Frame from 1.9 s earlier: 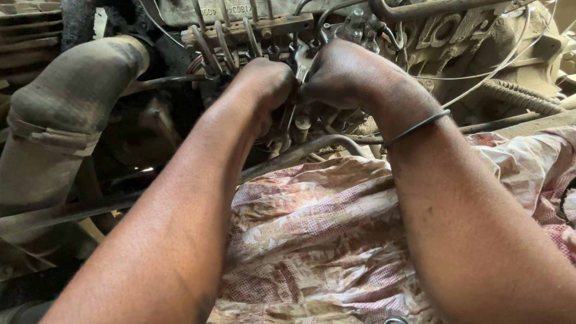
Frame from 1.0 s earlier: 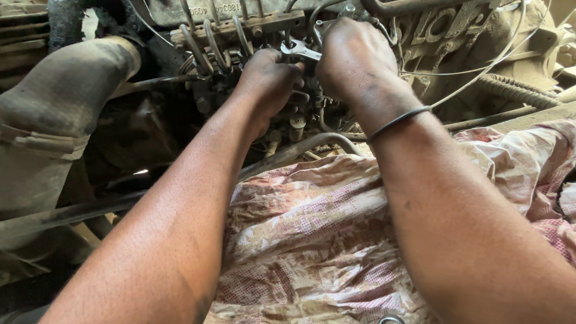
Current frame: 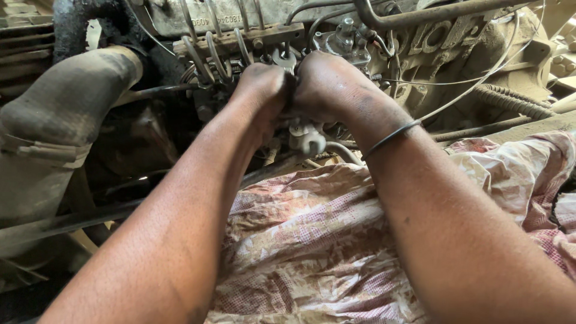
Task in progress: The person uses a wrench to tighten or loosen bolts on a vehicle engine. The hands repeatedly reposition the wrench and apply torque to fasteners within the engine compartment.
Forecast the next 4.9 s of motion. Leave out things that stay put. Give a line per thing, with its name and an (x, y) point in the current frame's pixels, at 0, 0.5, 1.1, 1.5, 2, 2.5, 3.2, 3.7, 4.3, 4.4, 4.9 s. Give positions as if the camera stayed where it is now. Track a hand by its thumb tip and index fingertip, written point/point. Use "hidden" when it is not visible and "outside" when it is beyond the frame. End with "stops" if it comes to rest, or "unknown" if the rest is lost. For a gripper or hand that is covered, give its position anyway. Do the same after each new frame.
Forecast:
silver double open-ended wrench: (297, 101) (316, 71) (314, 67) (313, 70) (309, 66) (305, 92) (318, 64) (302, 79) (319, 62) (321, 57) (312, 62)
left hand: (293, 79)/(303, 85) (299, 73)/(296, 81) (303, 82)/(284, 77) (300, 85)/(288, 78) (299, 81)/(280, 79) (297, 83)/(305, 99) (306, 118)/(294, 131) (283, 106)/(289, 112) (289, 97)/(282, 100) (294, 96)/(287, 103) (295, 96)/(294, 102)
right hand: (286, 108)/(308, 105) (338, 84)/(341, 73) (338, 87)/(339, 78) (333, 77)/(338, 66) (335, 81)/(335, 75) (310, 105)/(321, 108) (341, 76)/(341, 65) (309, 99)/(301, 95) (344, 73)/(341, 65) (341, 58)/(345, 41) (334, 74)/(332, 65)

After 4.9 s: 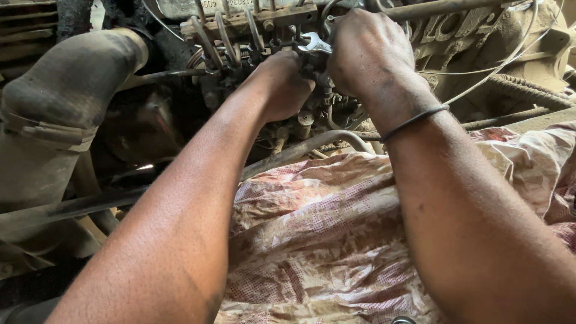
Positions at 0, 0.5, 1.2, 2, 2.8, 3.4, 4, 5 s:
silver double open-ended wrench: (324, 48) (322, 50) (303, 80) (314, 83) (329, 45) (315, 64) (291, 59) hidden
left hand: (306, 83)/(304, 90) (310, 83)/(309, 95) (289, 66)/(303, 78) (307, 72)/(315, 83) (328, 116)/(302, 121) (314, 92)/(302, 103) (291, 77)/(289, 88) (298, 136)/(287, 125)
right hand: (347, 61)/(344, 52) (339, 61)/(336, 57) (306, 71)/(304, 81) (309, 101)/(310, 100) (353, 63)/(356, 52) (331, 81)/(336, 75) (304, 84)/(322, 85) (325, 57)/(339, 54)

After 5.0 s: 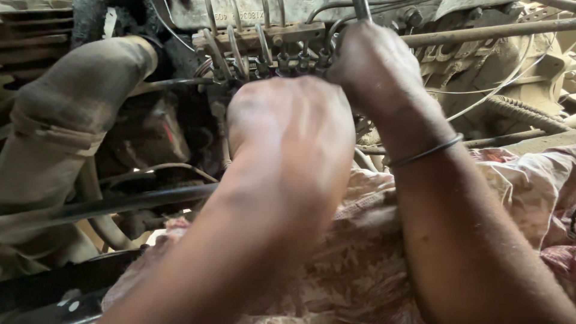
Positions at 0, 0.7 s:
left hand: (309, 148)/(299, 137) (252, 237)/(236, 235)
right hand: (336, 71)/(350, 68) (319, 71)/(339, 67)

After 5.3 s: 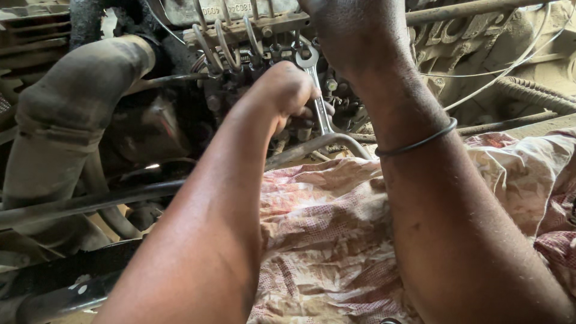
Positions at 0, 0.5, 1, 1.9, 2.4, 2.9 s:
silver double open-ended wrench: (318, 97) (328, 77) (339, 83) (293, 65) (309, 94) (334, 84)
left hand: (313, 88)/(318, 95) (324, 69)/(331, 72) (330, 74)/(335, 83) (281, 83)/(288, 91) (307, 79)/(314, 86) (321, 76)/(327, 79)

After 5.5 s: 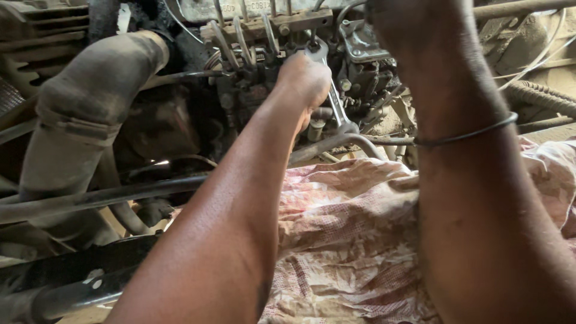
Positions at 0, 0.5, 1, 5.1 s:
silver double open-ended wrench: (332, 91) (352, 78) (349, 93) (303, 64)
left hand: (326, 67)/(332, 74) (336, 69)/(340, 73) (336, 78)/(336, 84) (297, 71)/(299, 83)

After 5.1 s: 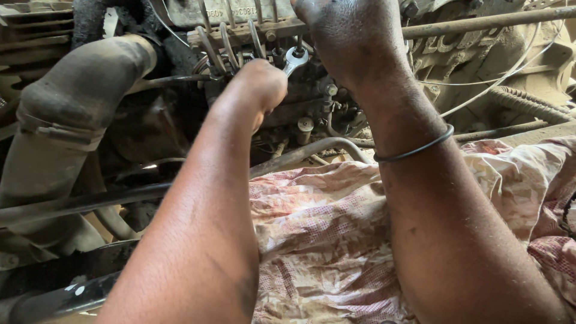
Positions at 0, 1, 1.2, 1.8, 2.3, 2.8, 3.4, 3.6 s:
silver double open-ended wrench: (289, 69) (289, 69) (289, 65) (308, 104) (344, 100) (322, 95) (297, 70) (292, 69)
left hand: (282, 77)/(286, 89) (288, 73)/(273, 78) (283, 86)/(278, 82) (327, 71)/(322, 88) (336, 70)/(333, 87) (320, 73)/(326, 80) (290, 81)/(293, 85) (277, 86)/(271, 79)
right hand: (297, 3)/(307, 1) outside/(302, 3) (296, 3)/outside unknown

